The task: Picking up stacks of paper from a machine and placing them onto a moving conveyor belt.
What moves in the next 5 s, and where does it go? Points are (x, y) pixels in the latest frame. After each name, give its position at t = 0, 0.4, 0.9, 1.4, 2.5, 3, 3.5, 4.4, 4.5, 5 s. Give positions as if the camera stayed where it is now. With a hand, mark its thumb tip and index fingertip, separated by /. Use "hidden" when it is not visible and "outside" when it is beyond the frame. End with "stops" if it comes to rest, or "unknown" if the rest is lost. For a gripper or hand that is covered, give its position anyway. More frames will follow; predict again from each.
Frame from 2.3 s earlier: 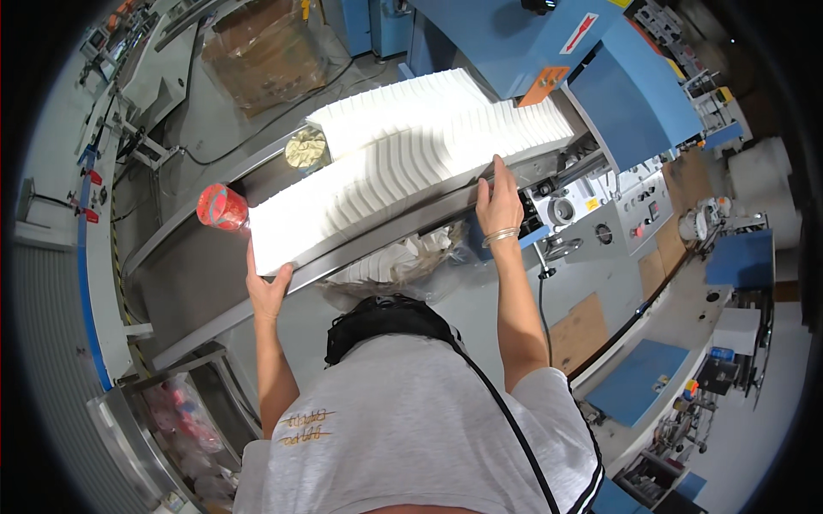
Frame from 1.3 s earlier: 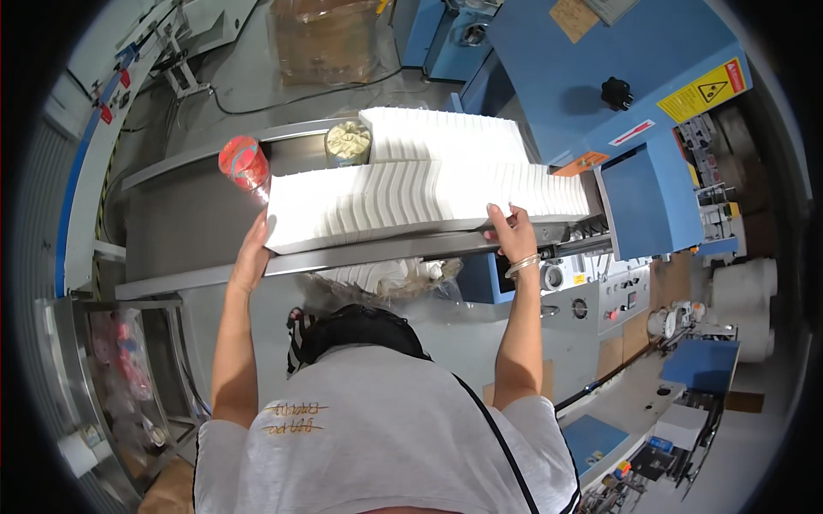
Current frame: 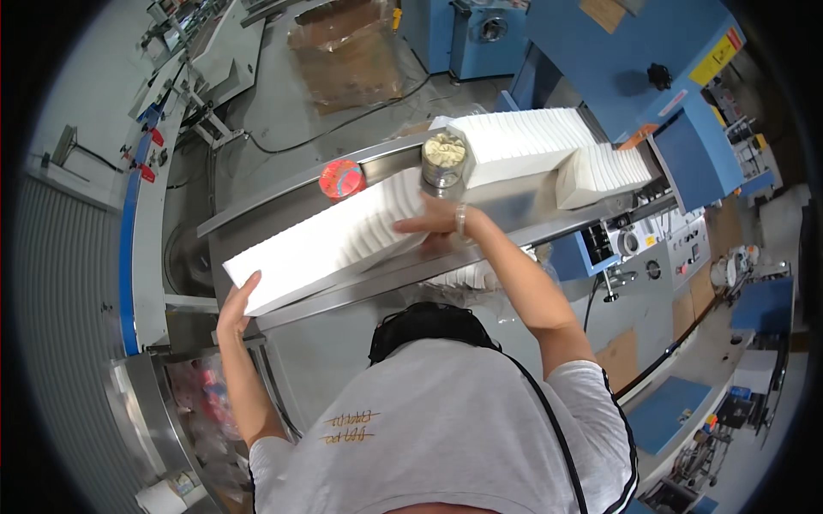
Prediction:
long stack of white paper napkins: (332, 244) (343, 242) (344, 233) (361, 232) (340, 247) (298, 240) (157, 357) (153, 425) (155, 424) (145, 409)
red can: (342, 181) (342, 181) (403, 146) (537, 184) (542, 197) (542, 197) hidden hidden hidden hidden
left hand: (255, 273)/(256, 269) (279, 263)/(271, 257) (273, 266)/(264, 261) (267, 268)/(266, 264) (275, 250)/(278, 248) (256, 266)/(252, 251) (155, 395)/(147, 384) (160, 445)/(179, 438) (157, 430)/(172, 420) (138, 359)/(141, 350)
right hand: (400, 229)/(429, 193) (382, 183)/(406, 156) (395, 165)/(426, 117) (518, 175)/(532, 168) (436, 212)/(443, 212) (391, 206)/(404, 196) (173, 301)/(172, 267) (127, 414)/(128, 406) (133, 427)/(132, 420) (170, 462)/(175, 470)

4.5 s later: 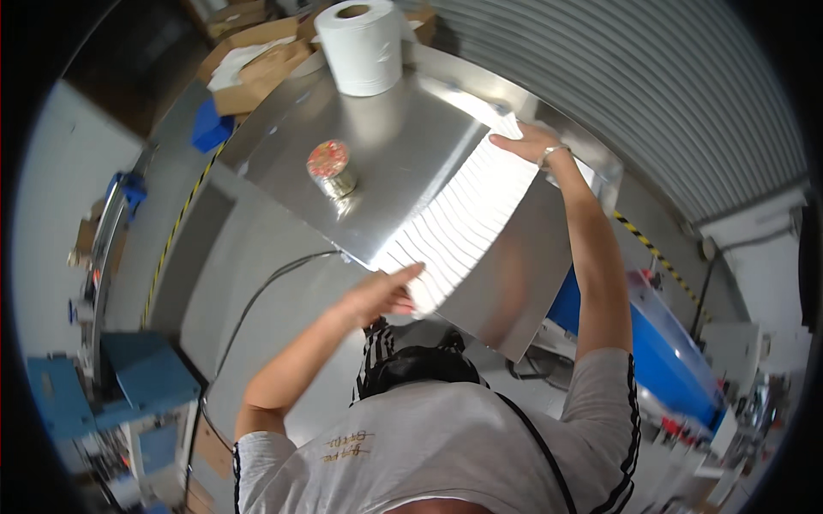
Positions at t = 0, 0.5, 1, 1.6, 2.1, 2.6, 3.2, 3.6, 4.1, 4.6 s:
long stack of white paper napkins: (463, 218) (480, 265) (462, 245) (474, 251) (475, 243) (465, 239) (462, 236) (463, 233) (453, 229) (447, 227)
small white napkin bundle: hidden hidden hidden hidden (663, 373) (722, 418) stops
small white napkin bundle: hidden hidden hidden hidden hidden hidden (622, 323) (669, 370) stops
small white napkin bundle: hidden hidden hidden hidden hidden hidden hidden (666, 367) (638, 335) (722, 416)
left hand: (429, 264)/(430, 281) (530, 358)/(540, 354) (526, 338)/(537, 334) (535, 325)/(554, 306) (540, 326)/(552, 302) (524, 312)/(542, 302) (519, 303)/(535, 289) (520, 312)/(539, 303) (510, 295)/(526, 285) (505, 289)/(521, 270)
right hand: (506, 141)/(522, 132) (376, 214)/(375, 178) (576, 277)/(576, 244) (553, 315)/(563, 288) (560, 318)/(569, 300) (607, 318)/(633, 305) (629, 319)/(636, 326) (544, 317)/(554, 282) (627, 320)/(650, 319) (581, 295)/(581, 294)

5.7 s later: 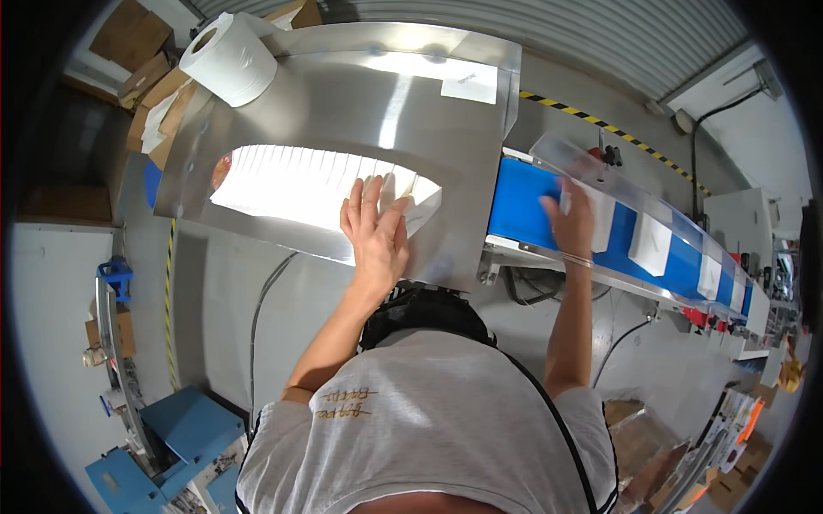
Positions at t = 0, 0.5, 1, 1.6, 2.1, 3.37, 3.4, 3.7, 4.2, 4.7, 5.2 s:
long stack of white paper napkins: (324, 186) (315, 186) (309, 185) (308, 186) (304, 185) (290, 181) (291, 180) (290, 181) (283, 183) (286, 182) (281, 178)
small white napkin bundle: (592, 216) (725, 283) (725, 283) (725, 283) (725, 283) hidden hidden hidden hidden hidden hidden
small white napkin bundle: hidden (504, 202) (616, 226) (616, 226) (616, 226) hidden hidden hidden hidden hidden hidden
small white napkin bundle: hidden hidden (407, 202) (562, 213) (708, 272) (708, 272) (708, 272) (708, 272) hidden hidden hidden
small white napkin bundle: hidden hidden hidden hidden (459, 196) (660, 238) (660, 238) (660, 238) (660, 238) (660, 238) hidden
small white napkin bundle: hidden hidden hidden hidden hidden (310, 169) (326, 171) (449, 187) (662, 241) stops
small white napkin bundle: hidden hidden hidden hidden hidden hidden hidden hidden (201, 147) (485, 184) (613, 190)
left hand: (394, 221)/(403, 202) (382, 217)/(386, 193) (389, 219)/(401, 201) (371, 213)/(383, 192) (363, 205)/(363, 182) (356, 207)/(364, 188) (358, 207)/(365, 187) (341, 201)/(338, 176) (342, 204)/(351, 188) (327, 195)/(330, 176) (339, 200)/(341, 182)
right hand: (541, 204)/(556, 183) (523, 192)/(531, 193) (439, 216)/(435, 184) (539, 197)/(559, 178) (501, 186)/(508, 193) (425, 203)/(424, 166) (410, 204)/(406, 169) (493, 187)/(498, 191) (414, 194)/(414, 164) (519, 183)/(530, 185) (375, 196)/(371, 167)

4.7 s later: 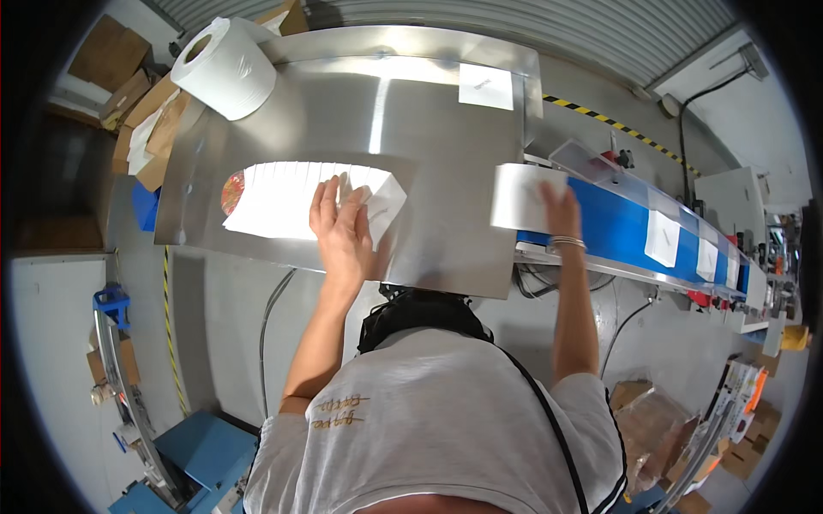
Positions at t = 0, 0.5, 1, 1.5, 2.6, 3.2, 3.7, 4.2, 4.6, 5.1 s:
long stack of white paper napkins: (315, 200) (309, 196) (307, 198) (299, 198) (297, 196) (291, 194) (289, 198) (285, 193) (287, 196) (281, 193)
small white napkin bundle: (525, 198) (696, 248) (696, 248) (696, 248) (696, 248) hidden hidden hidden hidden hidden
small white napkin bundle: hidden (387, 199) (554, 203) (682, 247) (682, 247) (682, 247) hidden hidden hidden hidden
small white napkin bundle: hidden hidden hidden (388, 207) (686, 252) (686, 252) (686, 252) (686, 252) hidden hidden
small white napkin bundle: hidden hidden hidden hidden (495, 192) (579, 210) (579, 210) (579, 210) (579, 210) hidden
small white napkin bundle: hidden hidden hidden hidden hidden (319, 189) (539, 194) (593, 209) stops
small white napkin bundle: hidden hidden hidden hidden hidden hidden hidden (303, 183) (514, 190) (684, 260)
left hand: (360, 213)/(363, 192) (375, 218)/(377, 199) (352, 215)/(357, 195) (347, 215)/(340, 189) (328, 210)/(327, 189) (340, 215)/(341, 194) (319, 208)/(317, 185) (332, 208)/(326, 184) (310, 207)/(310, 184) (316, 213)/(321, 189)
right hand: (540, 189)/(548, 189) (409, 211)/(403, 181) (578, 194)/(593, 195) (420, 201)/(420, 180) (522, 191)/(520, 186) (378, 209)/(372, 182) (559, 191)/(578, 191) (365, 208)/(358, 181) (556, 191)/(560, 182) (356, 204)/(347, 175)

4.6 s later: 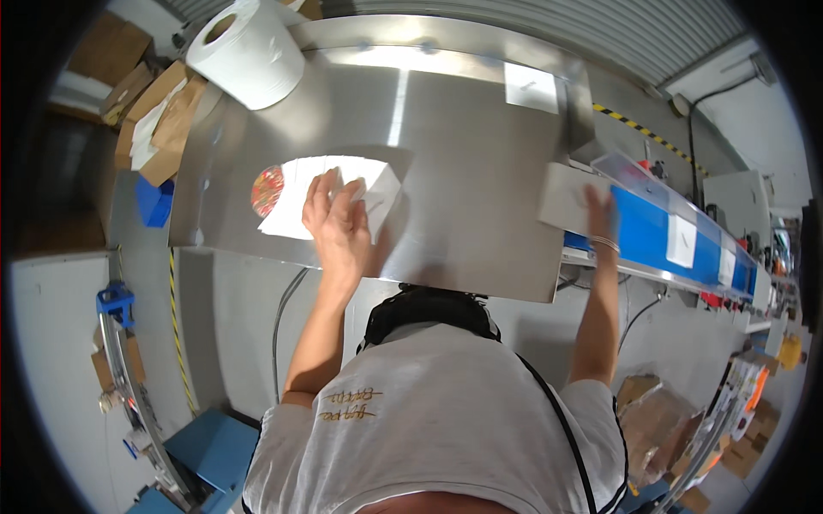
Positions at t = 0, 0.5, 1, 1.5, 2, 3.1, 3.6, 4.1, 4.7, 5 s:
long stack of white paper napkins: (332, 197) (325, 193) (326, 197) (317, 194) (318, 195) (321, 191) (314, 191) (313, 188) (318, 190) (302, 180)
small white napkin bundle: (572, 199) (724, 279) (724, 279) (724, 279) (724, 279) hidden hidden hidden hidden hidden
small white napkin bundle: hidden (402, 199) (584, 202) (657, 239) (657, 239) (657, 239) hidden hidden hidden hidden
small white napkin bundle: hidden hidden hidden (369, 222) (569, 201) (722, 277) (722, 277) hidden hidden hidden
small white napkin bundle: hidden hidden hidden hidden hidden (559, 207) (715, 268) stops
small white napkin bundle: hidden hidden hidden hidden hidden hidden hidden (399, 204) (756, 287) (756, 287)
left hand: (357, 208)/(359, 183) (364, 215)/(372, 190) (343, 207)/(342, 182) (357, 214)/(359, 190) (328, 207)/(328, 185) (315, 201)/(314, 181) (318, 208)/(322, 191) (313, 199)/(302, 178) (309, 203)/(310, 186) (309, 208)/(309, 191)
right hand: (593, 195)/(595, 186) (405, 205)/(395, 174) (596, 195)/(609, 203) (394, 203)/(382, 171) (584, 187)/(594, 196) (577, 189)/(579, 189) (492, 185)/(499, 156) (422, 192)/(423, 182) (566, 182)/(584, 162) (353, 198)/(340, 169)

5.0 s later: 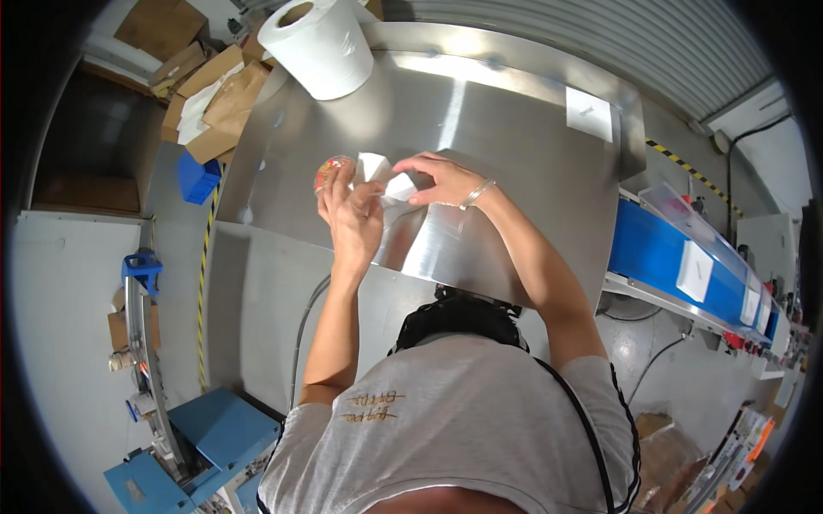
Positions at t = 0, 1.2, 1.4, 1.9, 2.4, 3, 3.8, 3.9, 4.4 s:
small white napkin bundle: (401, 189) (741, 305) (741, 305) (741, 305) (741, 305) hidden hidden hidden hidden
small white napkin bundle: hidden (615, 268) (630, 273) (662, 246) (718, 279) (718, 279) hidden hidden hidden
left hand: (372, 202)/(375, 185) (611, 269)/(618, 255) (640, 272)/(643, 260) (624, 250)/(622, 235) (581, 285)/(583, 279) (588, 289)/(590, 286) (529, 498)/(534, 496) (515, 512)/(519, 511) outside
right hand: (415, 198)/(405, 169) (678, 272)/(701, 253) (641, 290)/(654, 257) (686, 254)/(685, 257) (611, 329)/(605, 332) (464, 382)/(463, 381) (377, 433)/(379, 431) (372, 444)/(372, 439) (355, 449)/(355, 449)

